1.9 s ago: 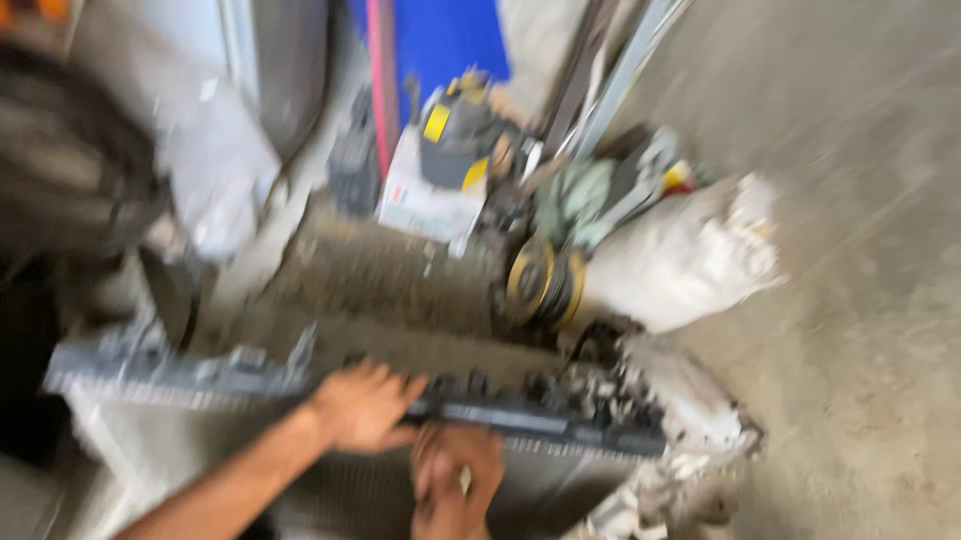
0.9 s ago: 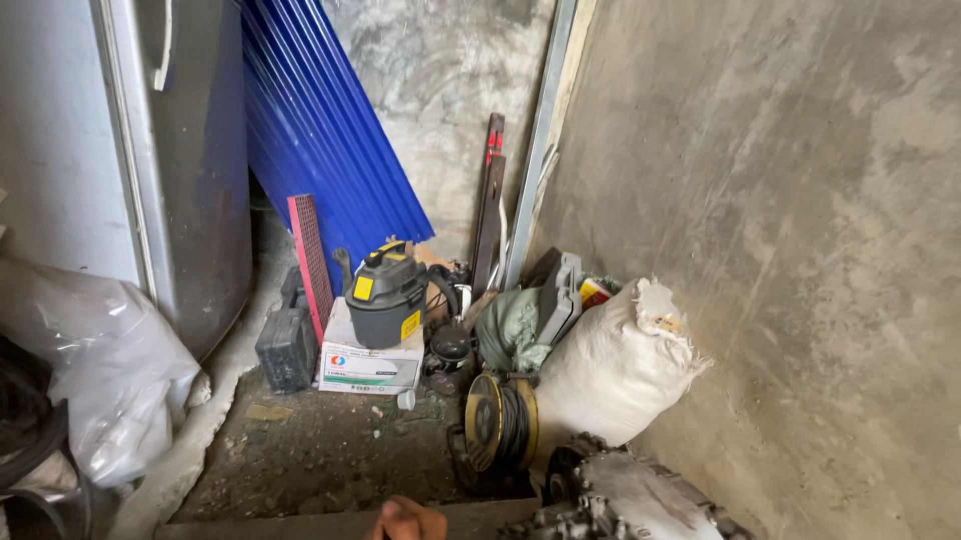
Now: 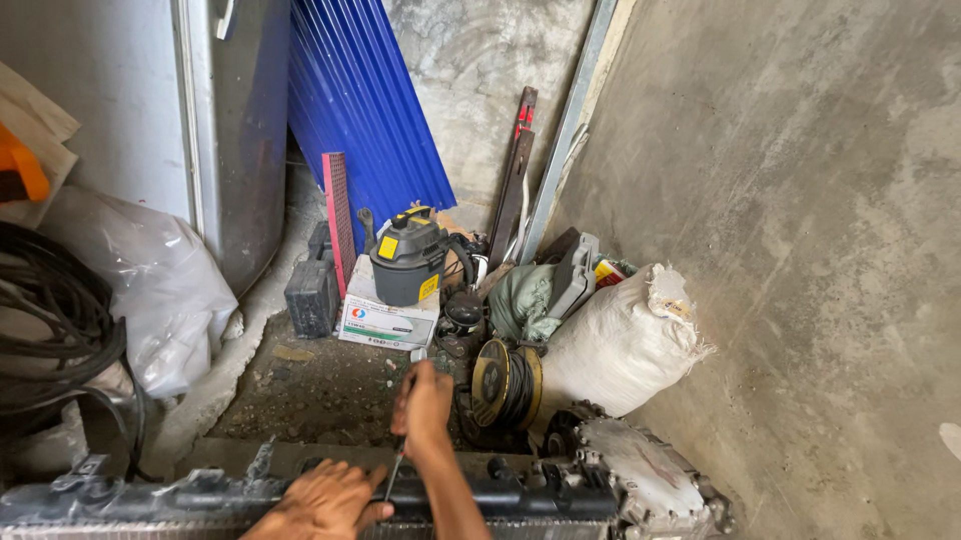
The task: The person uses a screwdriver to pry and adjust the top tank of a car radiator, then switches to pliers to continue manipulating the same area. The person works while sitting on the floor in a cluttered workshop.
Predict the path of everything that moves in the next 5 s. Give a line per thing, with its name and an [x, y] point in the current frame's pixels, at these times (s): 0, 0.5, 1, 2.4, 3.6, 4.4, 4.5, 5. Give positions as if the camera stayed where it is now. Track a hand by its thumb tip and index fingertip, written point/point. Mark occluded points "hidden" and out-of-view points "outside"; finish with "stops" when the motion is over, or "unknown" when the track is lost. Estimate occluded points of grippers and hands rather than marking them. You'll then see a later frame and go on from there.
black-handled screwdriver: [401, 435] [398, 449] [392, 471] [396, 442] [384, 448] [415, 445] [406, 446] [398, 478]
left hand: [390, 509]/[378, 473] [387, 506]/[376, 471] [383, 515]/[370, 479] [401, 497]/[388, 454] [388, 513]/[374, 475] [385, 514]/[374, 494] [389, 510]/[377, 489] [392, 525]/[380, 483]
right hand: [424, 367]/[415, 390] [409, 398]/[401, 435] [398, 431]/[390, 474] [411, 359]/[408, 387] [397, 375]/[385, 406] [440, 367]/[434, 389] [437, 365]/[429, 391] [413, 423]/[402, 459]

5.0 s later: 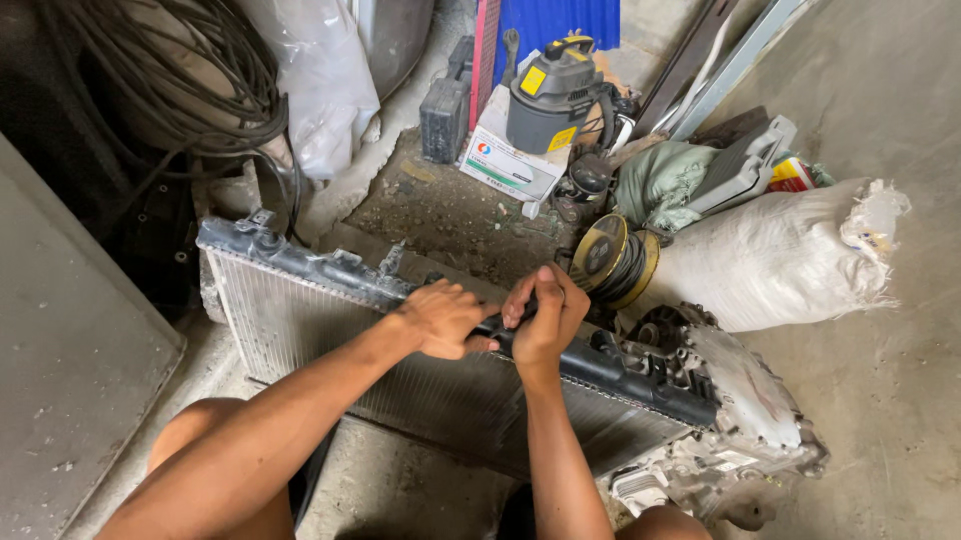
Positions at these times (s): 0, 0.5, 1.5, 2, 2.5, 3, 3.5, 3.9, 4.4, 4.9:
black-handled screwdriver: [520, 315] [521, 331] [526, 325] [530, 328] [532, 329] [536, 330] [527, 328] [516, 313] [511, 300] [524, 304]
left hand: [495, 350]/[489, 311] [475, 349]/[470, 325] [481, 353]/[474, 317] [484, 355]/[476, 318] [485, 356]/[474, 314] [488, 359]/[476, 317] [498, 357]/[489, 316] [501, 353]/[497, 315] [500, 345]/[492, 312] [499, 348]/[485, 317]
right hand: [548, 269]/[526, 299] [517, 299]/[504, 332] [519, 299]/[507, 335] [521, 302]/[511, 337] [525, 303]/[510, 336] [529, 304]/[511, 336] [555, 288]/[527, 323] [551, 260]/[533, 292] [539, 237]/[520, 263] [541, 252]/[528, 280]

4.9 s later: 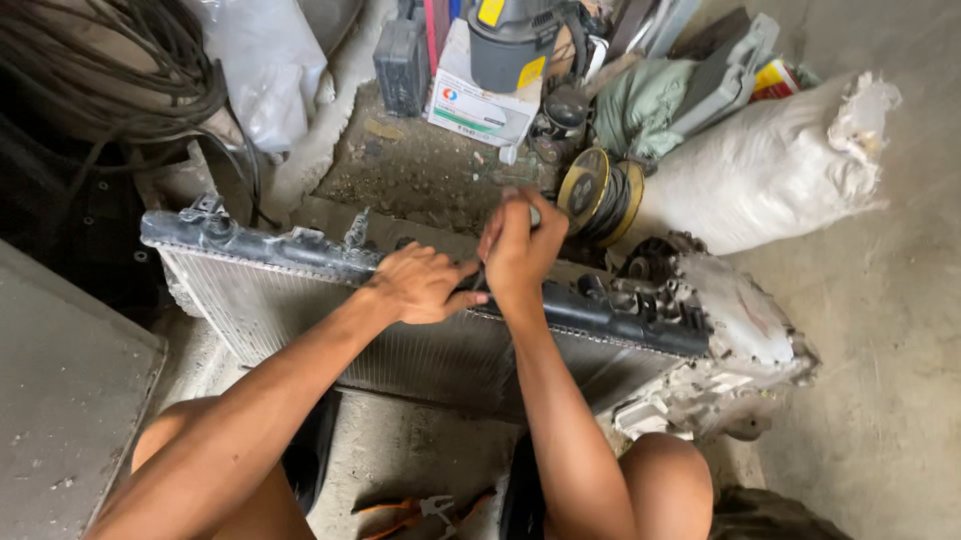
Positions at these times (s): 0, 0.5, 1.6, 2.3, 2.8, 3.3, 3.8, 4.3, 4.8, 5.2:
black-handled screwdriver: [499, 252] [488, 243] [482, 243] [487, 252] [489, 246] [488, 241] [488, 253] [488, 232] [512, 249] [525, 272]
left hand: [482, 300]/[465, 271] [464, 308]/[438, 293] [481, 291]/[466, 266] [481, 297]/[471, 266] [482, 292]/[470, 264] [485, 297]/[453, 289] [482, 300]/[477, 268] [484, 290]/[469, 269] [470, 278]/[474, 264] [473, 272]/[473, 266]
right hand: [509, 193]/[499, 225] [481, 206]/[471, 238] [498, 155]/[487, 192] [517, 170]/[503, 207] [513, 150]/[500, 187] [510, 148]/[496, 180] [503, 184]/[495, 218] [501, 146]/[495, 176] [550, 185]/[536, 216] [582, 224]/[569, 252]

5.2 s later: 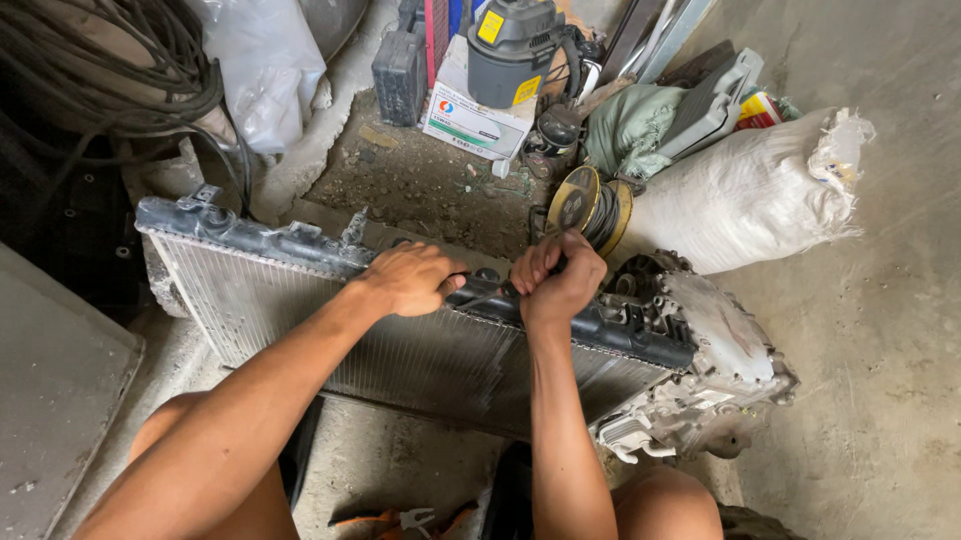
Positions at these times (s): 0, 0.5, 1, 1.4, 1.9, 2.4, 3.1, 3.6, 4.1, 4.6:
black-handled screwdriver: [514, 282] [531, 289] [541, 293] [599, 312] [591, 315] [595, 318] [696, 360] [643, 338] [664, 346] [631, 344]
left hand: [461, 281]/[462, 275] [460, 281]/[460, 274] [456, 285]/[452, 285] [460, 285]/[462, 278] [459, 288]/[465, 278] [484, 309]/[501, 285] [483, 329]/[521, 337] [482, 339]/[490, 324] [468, 337]/[480, 326] [528, 358]/[538, 334]
right hand: [571, 236]/[557, 264] [588, 245]/[571, 274] [586, 256]/[572, 284] [662, 273]/[645, 297] [659, 274]/[639, 305] [673, 290]/[648, 313] [790, 340]/[762, 358] [720, 304]/[696, 328] [746, 332]/[715, 351] [711, 325]/[683, 350]

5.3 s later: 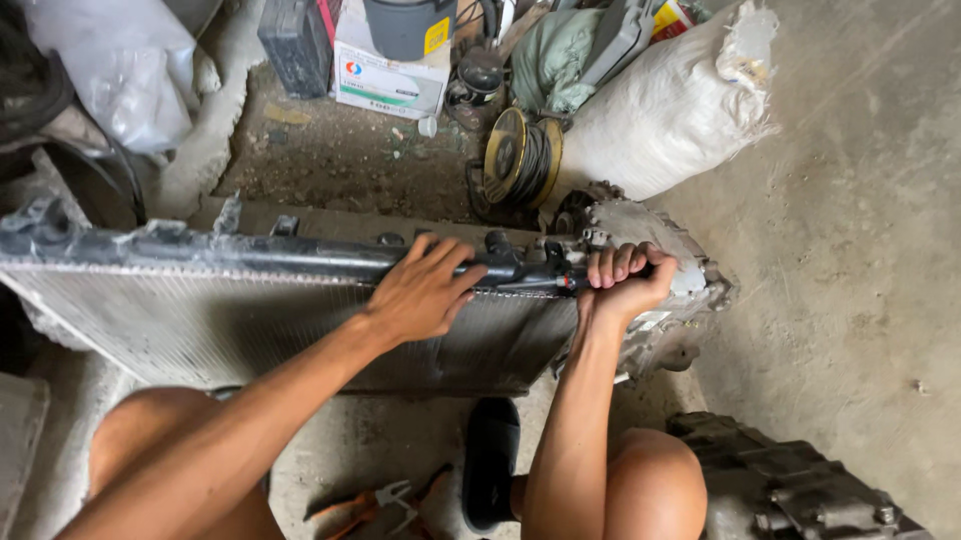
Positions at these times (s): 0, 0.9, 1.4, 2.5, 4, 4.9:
black-handled screwdriver: [575, 280] [555, 279] [598, 283] [342, 280] [339, 252] [349, 209]
left hand: [468, 298]/[478, 270] [468, 295]/[488, 277] [433, 270]/[412, 267] [350, 286]/[333, 233] [342, 273]/[321, 263] [356, 273]/[345, 230]
right hand: [656, 250]/[640, 271] [627, 247]/[611, 272] [686, 254]/[667, 277] [333, 250]/[331, 277] [319, 211]/[326, 257] [365, 124]/[359, 166]

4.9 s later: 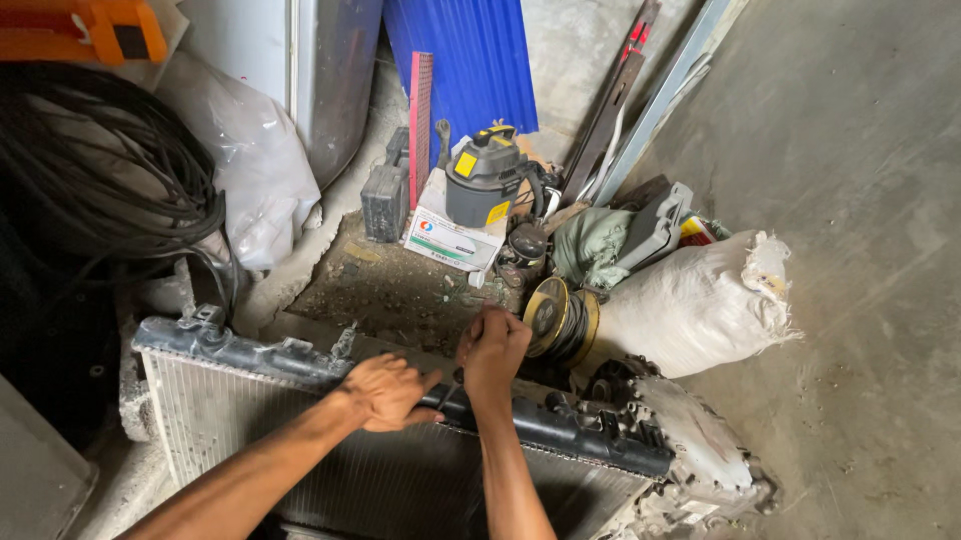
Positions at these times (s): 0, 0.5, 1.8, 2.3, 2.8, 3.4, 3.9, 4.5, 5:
black-handled screwdriver: [463, 369] [463, 366] [460, 438] [467, 378] [461, 367] [465, 358] [468, 349] [472, 368] [463, 354]
left hand: [437, 421]/[430, 378] [440, 425]/[427, 382] [428, 426]/[430, 372] [442, 421]/[430, 378] [444, 414]/[430, 378] [447, 409]/[436, 372] [448, 409]/[434, 376] [445, 418]/[439, 374] [452, 405]/[442, 373]
right hand: [489, 306]/[478, 336] [494, 296]/[484, 321] [463, 407]/[446, 438] [481, 334]/[469, 370] [491, 299]/[477, 323] [489, 286]/[480, 312] [493, 277]/[482, 301] [481, 313]/[472, 341] [482, 284]/[471, 310]

